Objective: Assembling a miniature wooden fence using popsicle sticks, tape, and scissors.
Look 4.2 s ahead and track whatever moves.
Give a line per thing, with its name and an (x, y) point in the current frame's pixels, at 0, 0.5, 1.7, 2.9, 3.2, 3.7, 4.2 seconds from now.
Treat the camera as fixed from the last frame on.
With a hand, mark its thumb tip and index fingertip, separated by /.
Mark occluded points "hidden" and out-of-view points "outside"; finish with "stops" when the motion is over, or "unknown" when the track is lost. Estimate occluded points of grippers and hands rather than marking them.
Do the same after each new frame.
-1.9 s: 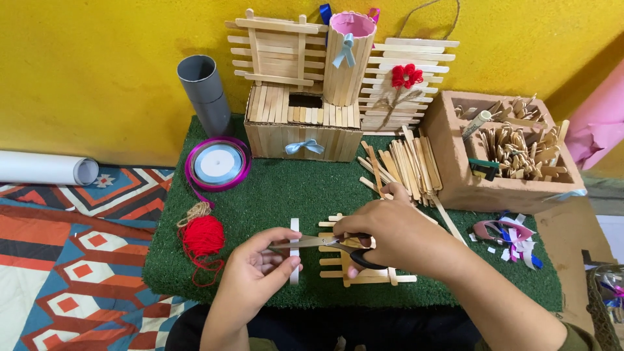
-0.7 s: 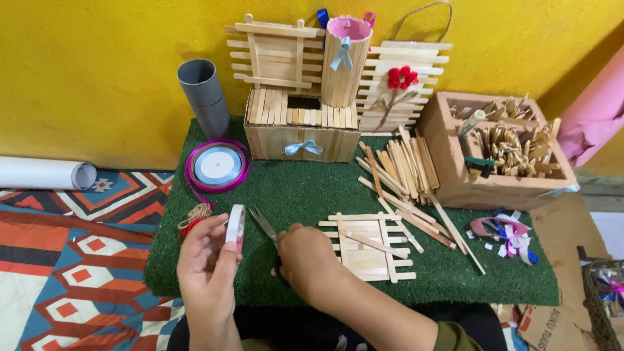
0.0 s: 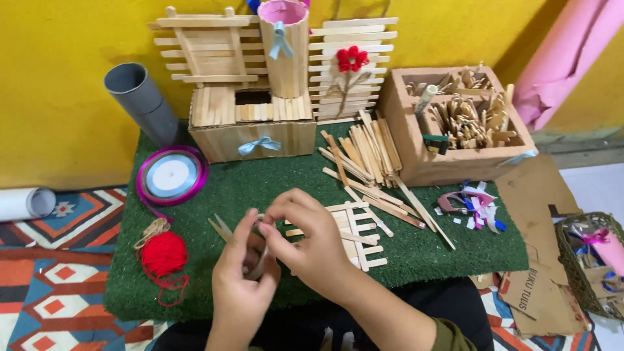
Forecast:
white tape roll: (257, 252) (249, 230) stops
single popsicle stick: (357, 239) (342, 237) (309, 242) (309, 245) (303, 248) (295, 279) (310, 308)
left hand: (274, 265)/(257, 213) (274, 246)/(257, 202) (317, 261)/(315, 258) (317, 260)/(315, 256) (315, 261)/(312, 252) (314, 272)/(311, 267) (322, 286)/(318, 285)
right hand: (265, 232)/(268, 227) (359, 246)/(366, 236) (329, 267)/(332, 268) (330, 266)/(338, 264) (334, 258)/(332, 256) (329, 267)/(327, 258) (328, 273)/(325, 266)

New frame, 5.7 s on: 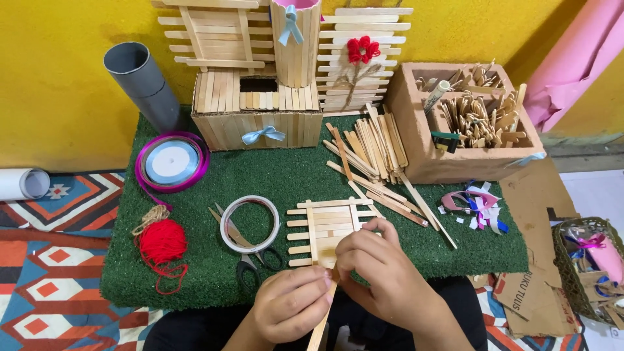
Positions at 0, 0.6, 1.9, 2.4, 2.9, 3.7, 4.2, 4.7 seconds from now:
single popsicle stick: (324, 312) (311, 310) (304, 266) (306, 263) (325, 256) (361, 276) (353, 274) (346, 286)
left hand: (334, 295)/(331, 300) (330, 287)/(322, 289) (325, 271)/(312, 275) (325, 266)/(322, 264) (329, 269)/(326, 249) (353, 291)/(365, 281) (348, 290)/(365, 275) (341, 279)/(346, 268)
right hand: (337, 279)/(342, 277) (339, 276)/(340, 276) (351, 262)/(351, 258) (348, 258)/(353, 258) (487, 212)/(486, 204) (365, 269)/(368, 264) (366, 280)/(371, 275) (358, 305)/(368, 300)

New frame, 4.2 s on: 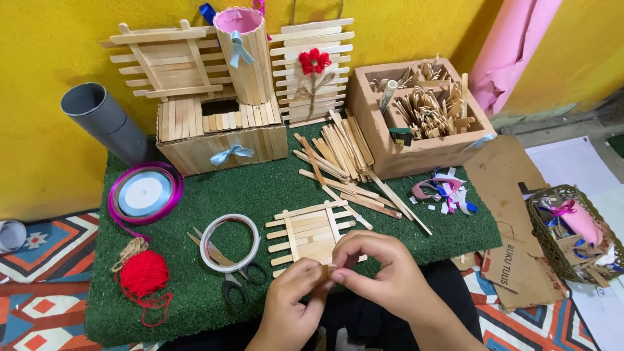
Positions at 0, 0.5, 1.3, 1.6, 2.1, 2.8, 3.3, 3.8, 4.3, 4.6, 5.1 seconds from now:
single popsicle stick: (326, 274) (318, 286) (310, 293) (311, 297) (313, 297) (322, 267) (300, 255) (319, 257) (309, 263) stops
left hand: (326, 291)/(339, 274) (316, 281)/(318, 270) (302, 280)/(311, 276) (310, 284)/(314, 279) (314, 284)/(317, 282) (327, 283)/(324, 279) (307, 271)/(309, 249) (308, 265)/(311, 246) (284, 282)/(285, 259) (278, 279)/(285, 261) (281, 275)/(288, 260)
right hand: (336, 278)/(340, 272) (330, 302)/(337, 296) (321, 317)/(317, 310) (318, 321)/(324, 319) (324, 324)/(328, 322) (357, 291)/(366, 291) (464, 204)/(465, 184) (351, 262)/(344, 249) (355, 260)/(348, 251) (354, 262)/(345, 255) (351, 260)/(344, 254)

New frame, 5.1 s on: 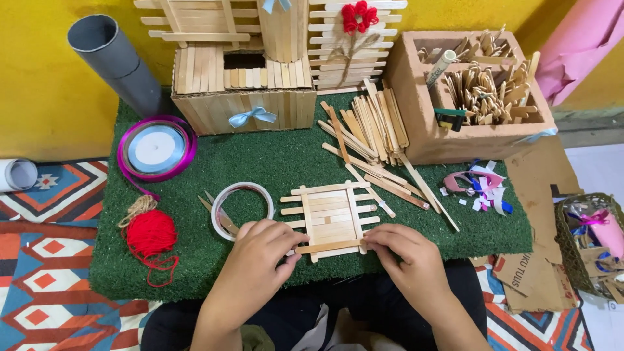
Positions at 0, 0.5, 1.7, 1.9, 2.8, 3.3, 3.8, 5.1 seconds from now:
left hand: (298, 257)/(307, 242) (298, 256)/(307, 242) (312, 262)/(314, 238) stops
right hand: (374, 249)/(367, 243) (375, 247)/(367, 237) (380, 250)/(371, 241) (380, 251)/(373, 241) (373, 255)/(368, 244) (371, 254)/(366, 244) (372, 255)/(365, 244) (363, 265)/(365, 245)

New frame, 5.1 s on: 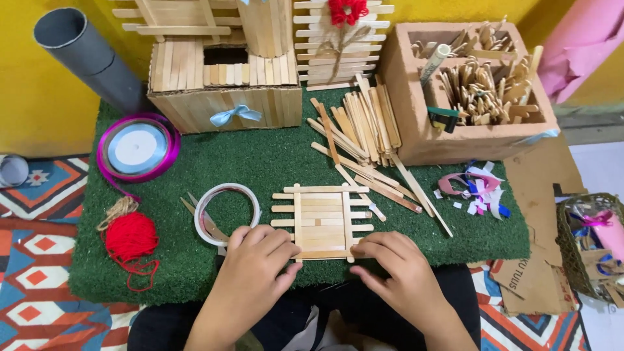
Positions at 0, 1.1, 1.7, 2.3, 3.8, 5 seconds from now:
left hand: (297, 268)/(298, 253) (298, 264)/(297, 256) (291, 262)/(295, 255) (277, 266)/(294, 248) (338, 296)/(300, 250) (315, 271)/(294, 244)
right hand: (353, 272)/(355, 251) (357, 264)/(354, 255) (353, 267)/(353, 254) (357, 263)/(353, 254) (350, 271)/(353, 250) (355, 211)/(364, 201)

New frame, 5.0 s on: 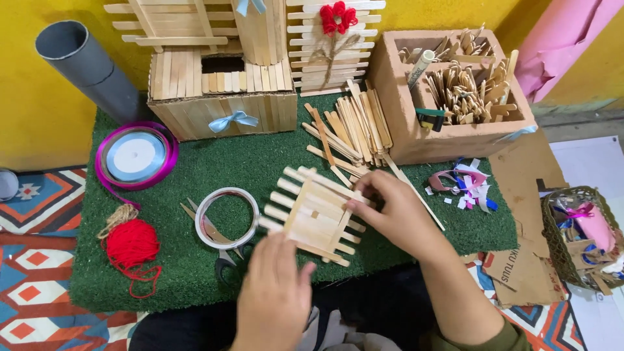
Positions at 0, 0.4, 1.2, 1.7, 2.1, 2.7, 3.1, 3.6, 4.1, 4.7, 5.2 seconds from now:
single popsicle stick: (309, 249) (313, 252) (313, 266) (308, 259) (297, 244) (304, 247) (301, 246) (299, 244) (303, 246) (298, 251) (287, 246)
popsicle stick fence panel: (317, 215) (327, 219) (323, 233) (306, 221) (293, 204) (305, 207) (304, 206) (305, 203) (310, 205) (304, 209) (276, 208)
left hand: (313, 266)/(292, 239) (326, 267)/(292, 218) (306, 260)/(312, 249) (302, 254)/(303, 236) (315, 251)/(302, 228) (328, 258)/(322, 234) (327, 259)/(317, 236) (327, 260)/(317, 235) (328, 261)/(318, 235) (287, 248)/(309, 233) (268, 245)/(286, 227)
right hand: (349, 207)/(357, 198) (375, 215)/(377, 187) (387, 229)/(353, 200) (419, 202)/(372, 163) (328, 252)/(329, 235) (340, 251)/(339, 244) (337, 253)/(338, 246) (338, 256)/(338, 251) (341, 256)/(340, 247) (334, 262)/(334, 255) (358, 250)/(358, 234)

